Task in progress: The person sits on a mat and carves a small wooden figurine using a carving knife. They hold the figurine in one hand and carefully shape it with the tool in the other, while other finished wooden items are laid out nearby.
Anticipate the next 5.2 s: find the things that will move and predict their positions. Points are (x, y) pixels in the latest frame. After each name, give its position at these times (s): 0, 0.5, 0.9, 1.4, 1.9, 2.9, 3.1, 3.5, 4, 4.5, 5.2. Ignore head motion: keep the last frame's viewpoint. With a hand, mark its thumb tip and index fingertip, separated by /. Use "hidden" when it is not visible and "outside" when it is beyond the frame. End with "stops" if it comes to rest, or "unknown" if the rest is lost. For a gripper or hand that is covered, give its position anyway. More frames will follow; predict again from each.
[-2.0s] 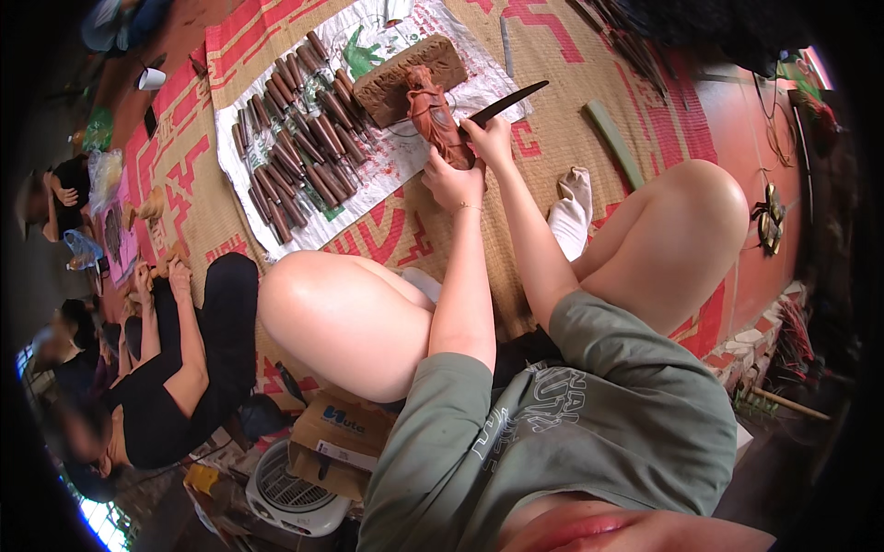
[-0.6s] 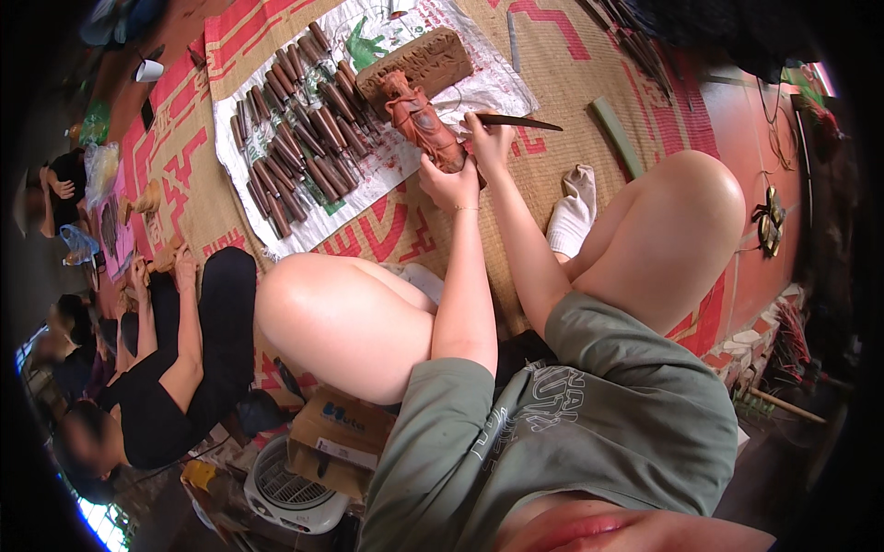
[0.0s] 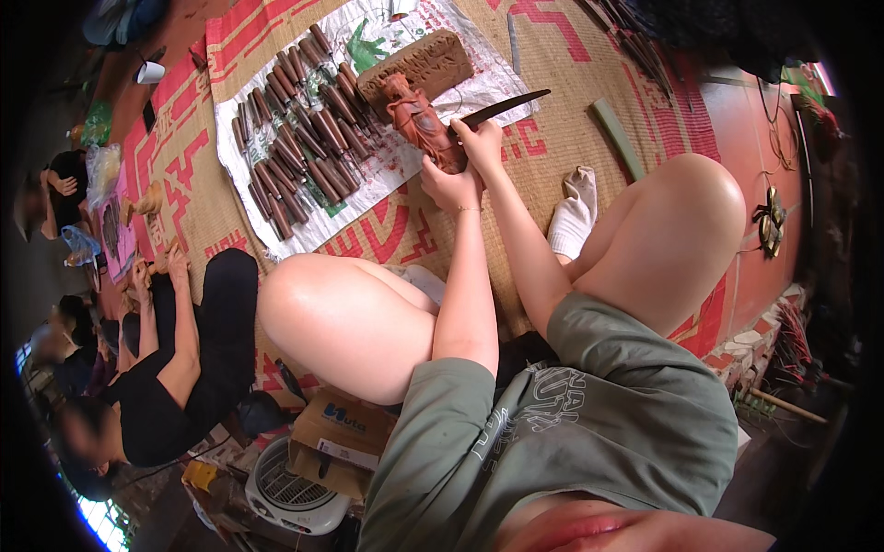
long dark carving knife: (497, 109) (496, 111) (496, 107) (495, 103) (494, 104) (503, 110) (493, 121) (488, 119) (495, 133) (492, 128) (496, 137)
right hand: (453, 121)/(458, 125) (451, 122)/(459, 124) (455, 117)/(462, 120) (447, 116)/(452, 120) (450, 112)/(455, 113) (458, 110)/(466, 109) (453, 113)/(456, 111) (446, 119)/(449, 116) (454, 128)/(455, 127) (452, 121)/(454, 120) (462, 129)/(463, 130)

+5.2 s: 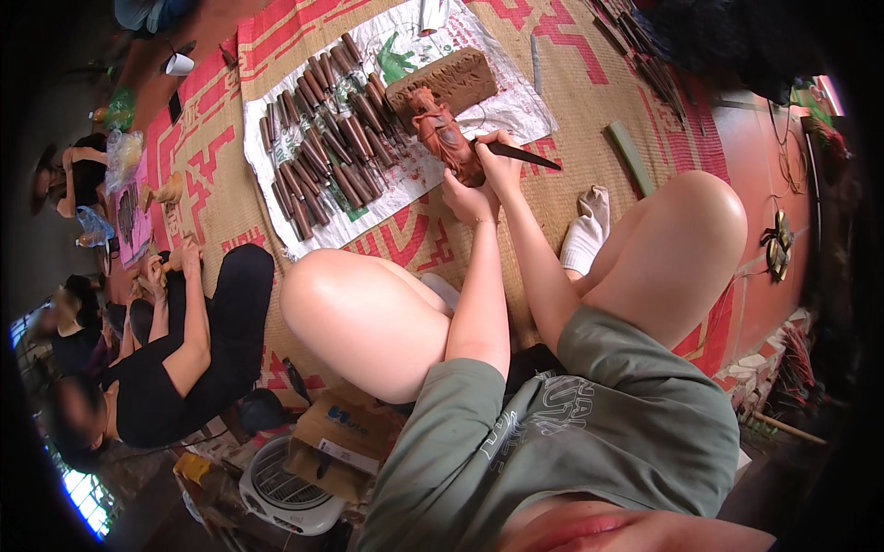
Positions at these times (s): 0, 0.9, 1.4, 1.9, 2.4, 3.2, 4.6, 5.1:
long dark carving knife: (517, 153) (514, 157) (516, 151) (524, 155) (526, 158) (537, 160) (532, 136) (525, 158)

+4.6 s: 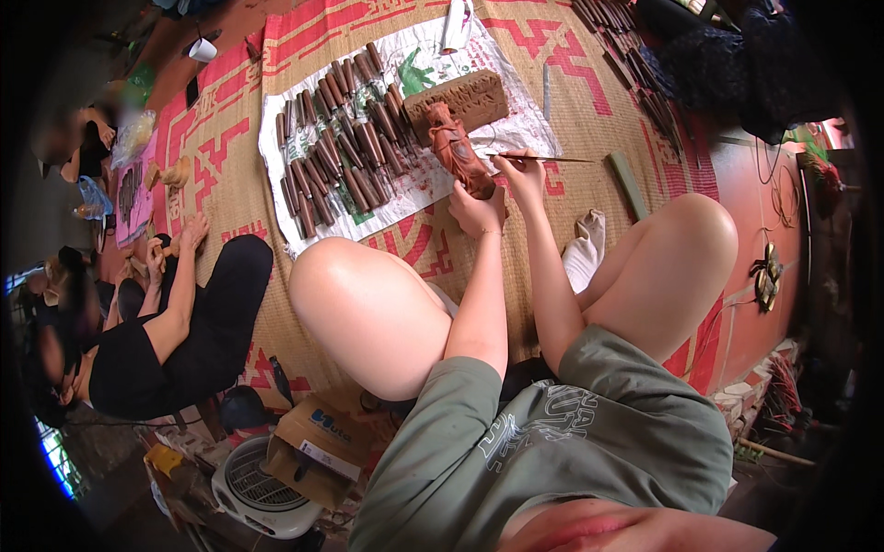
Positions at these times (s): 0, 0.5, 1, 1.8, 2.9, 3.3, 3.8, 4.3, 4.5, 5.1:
long dark carving knife: (539, 157) (531, 177) (535, 161) (521, 169) (529, 169) (529, 168) (537, 169) (534, 179) (527, 173) (538, 173)

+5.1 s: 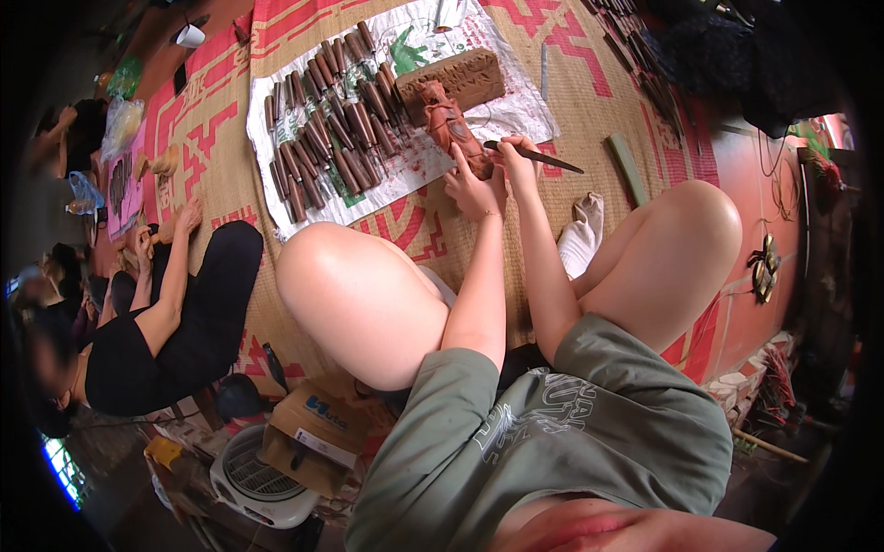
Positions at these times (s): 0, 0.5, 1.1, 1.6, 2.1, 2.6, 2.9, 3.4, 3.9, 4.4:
reddish wooden figurine: (453, 131) (450, 131) (443, 145) (454, 164) (454, 164) (454, 164) (445, 149) (457, 135) (456, 130) (470, 135)
long dark carving knife: (533, 155) (535, 149) (521, 129) (475, 150) (475, 138) (481, 141) (517, 133) (504, 129) (520, 148) (536, 155)
left hand: (500, 168)/(451, 146) (493, 170)/(446, 145) (466, 176)/(430, 159) (446, 109)/(446, 101) (434, 101)/(424, 93) (417, 123)/(408, 123) (448, 160)/(422, 160) (497, 164)/(446, 150) (508, 168)/(467, 145) (516, 167)/(474, 155)
right hand: (500, 141)/(502, 140) (496, 137)/(503, 133) (492, 133)/(498, 155) (456, 170)/(467, 178) (473, 166)/(490, 172) (453, 151)/(449, 127) (492, 129)/(486, 121) (474, 126)/(482, 126) (488, 135)/(501, 139) (506, 136)/(518, 144)

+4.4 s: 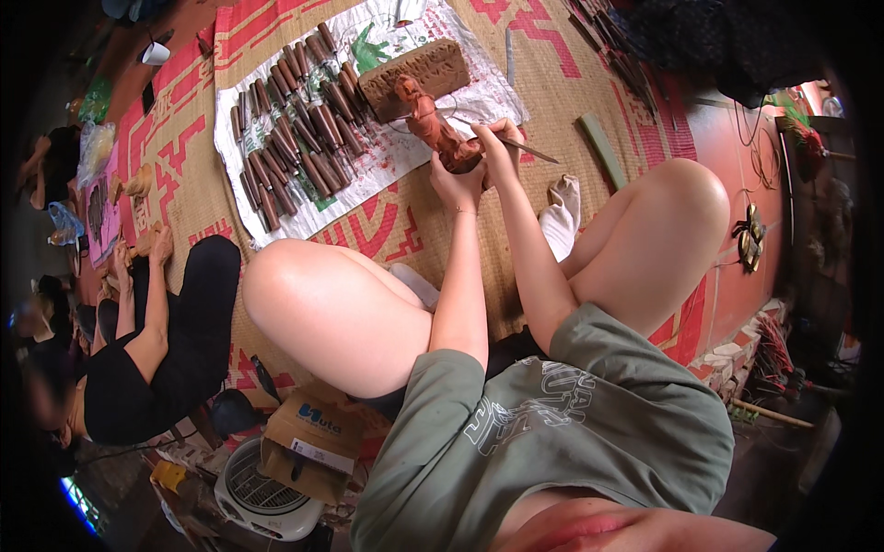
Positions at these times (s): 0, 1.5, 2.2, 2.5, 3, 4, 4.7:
left hand: (486, 154)/(443, 146) (465, 146)/(431, 136) stops
right hand: (474, 124)/(487, 131) (443, 121)/(447, 122) (449, 125)/(453, 129) (448, 118)/(451, 122) (449, 123)/(453, 128) stops

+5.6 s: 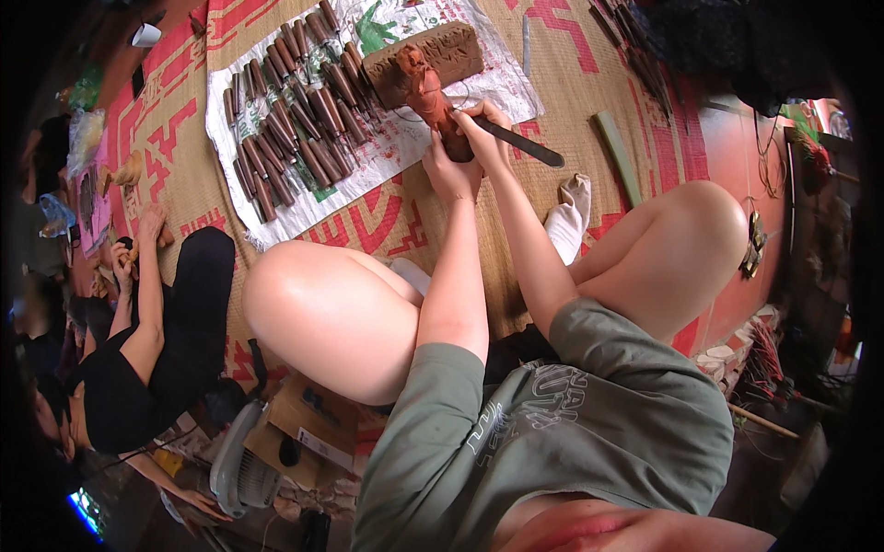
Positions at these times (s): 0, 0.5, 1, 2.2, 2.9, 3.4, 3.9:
long dark carving knife: (510, 137) (509, 134) (518, 138) (530, 129) (526, 146) (502, 137) (504, 150)
right hand: (459, 112)/(463, 119) (454, 112)/(461, 118) (465, 117)/(474, 125) (472, 112)/(481, 120) (470, 118)/(479, 124) (456, 112)/(459, 115) (458, 125)/(465, 130)

